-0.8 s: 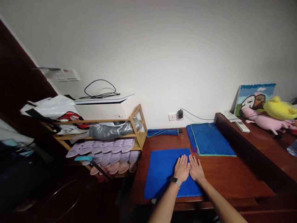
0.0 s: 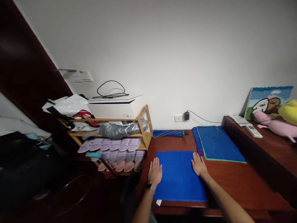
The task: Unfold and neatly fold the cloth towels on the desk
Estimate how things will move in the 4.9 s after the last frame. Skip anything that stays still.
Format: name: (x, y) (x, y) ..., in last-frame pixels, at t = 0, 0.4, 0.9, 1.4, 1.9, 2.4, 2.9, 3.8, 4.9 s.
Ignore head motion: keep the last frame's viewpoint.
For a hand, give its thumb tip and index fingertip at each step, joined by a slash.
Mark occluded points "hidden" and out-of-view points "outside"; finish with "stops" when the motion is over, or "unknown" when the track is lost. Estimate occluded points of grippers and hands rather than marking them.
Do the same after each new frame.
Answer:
plain blue towel with white tag: (178, 174) (178, 174) (178, 174) (178, 174) (178, 174) (178, 174) (178, 174) (182, 182) (214, 131)
left hand: (160, 165)/(158, 158) (191, 161)/(190, 153) (160, 158)/(158, 152) (169, 157)/(168, 149) (162, 158)/(161, 152) (183, 174)/(183, 162) (151, 176)/(151, 167) (151, 199)/(155, 195) (199, 142)/(201, 139)
right hand: (192, 159)/(193, 153) (193, 161)/(192, 153) (192, 160)/(193, 153) (191, 157)/(192, 151) (192, 157)/(192, 151) (193, 166)/(193, 158) (194, 173)/(194, 164) (223, 205)/(214, 196) (245, 140)/(240, 138)

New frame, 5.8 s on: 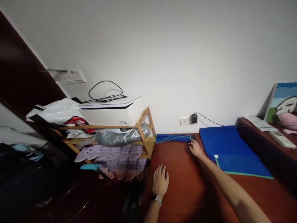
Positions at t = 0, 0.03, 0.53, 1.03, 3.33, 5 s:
long blue towel with green trim: (173, 138) (173, 138) (171, 139) (178, 152) (197, 156) (196, 197)
left hand: (166, 172)/(166, 166) (166, 172)/(166, 166) (164, 174)/(165, 167) (164, 173)/(165, 167) (143, 130)/(140, 130) (142, 221)/(144, 213)
right hand: (191, 146)/(189, 144) (190, 145)/(188, 143) (188, 142)/(187, 136) (189, 165)/(188, 163) unknown

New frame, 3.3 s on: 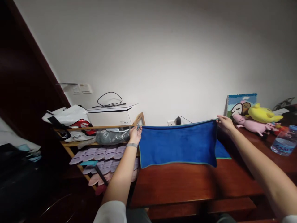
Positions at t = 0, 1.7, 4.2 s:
long blue towel with green trim: (178, 145) (177, 175) (178, 171)
left hand: (138, 126)/(136, 126) (136, 198)/(138, 195) (235, 194)/(239, 192)

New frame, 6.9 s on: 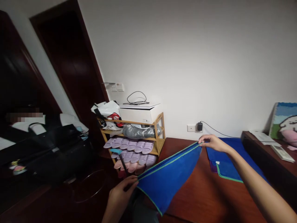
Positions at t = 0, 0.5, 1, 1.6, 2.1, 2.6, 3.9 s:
long blue towel with green trim: (169, 175) (182, 193) (180, 198) (181, 198) (185, 163) (197, 183) (206, 184)
left hand: (137, 181)/(136, 180) (157, 175)/(157, 176) (160, 175)/(160, 176) (152, 180)/(153, 180) (148, 154)/(147, 155) (154, 150)/(151, 151) (163, 145)/(161, 141)
right hand: (199, 145)/(199, 145) (205, 170)/(205, 170) (205, 207)/(204, 203) (210, 180)/(207, 180) (234, 157)/(229, 152) (258, 159)/(256, 155) (279, 175)/(273, 169)

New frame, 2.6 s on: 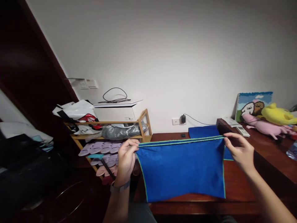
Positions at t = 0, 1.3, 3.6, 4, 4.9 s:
long blue towel with green trim: (182, 168) (189, 168) (174, 184) (178, 181) (178, 181)
left hand: (138, 147)/(135, 148) (147, 140)/(145, 137) unknown
right hand: (225, 138)/(224, 135) (238, 147)/(234, 143) (190, 168)/(191, 160) (184, 161)/(187, 155) unknown

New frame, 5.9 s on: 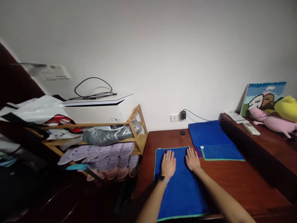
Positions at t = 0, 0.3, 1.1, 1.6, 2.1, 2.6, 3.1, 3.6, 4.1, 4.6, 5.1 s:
left hand: (174, 159)/(174, 151) (178, 166)/(176, 157) (190, 179)/(189, 169) (159, 194)/(157, 182) (184, 190)/(181, 177) (165, 194)/(162, 180) (178, 180)/(175, 169) (162, 186)/(159, 173) (194, 179)/(191, 168) (160, 180)/(155, 170) (172, 173)/(168, 163)
right hand: (186, 156)/(188, 149) (187, 162)/(189, 154) (191, 176)/(191, 166) (192, 178)/(193, 167) (194, 193)/(195, 179) (192, 184)/(193, 172) (189, 176)/(190, 166) (192, 177)/(194, 167) (194, 180)/(192, 169) (191, 173)/(191, 164) (188, 165)/(189, 157)

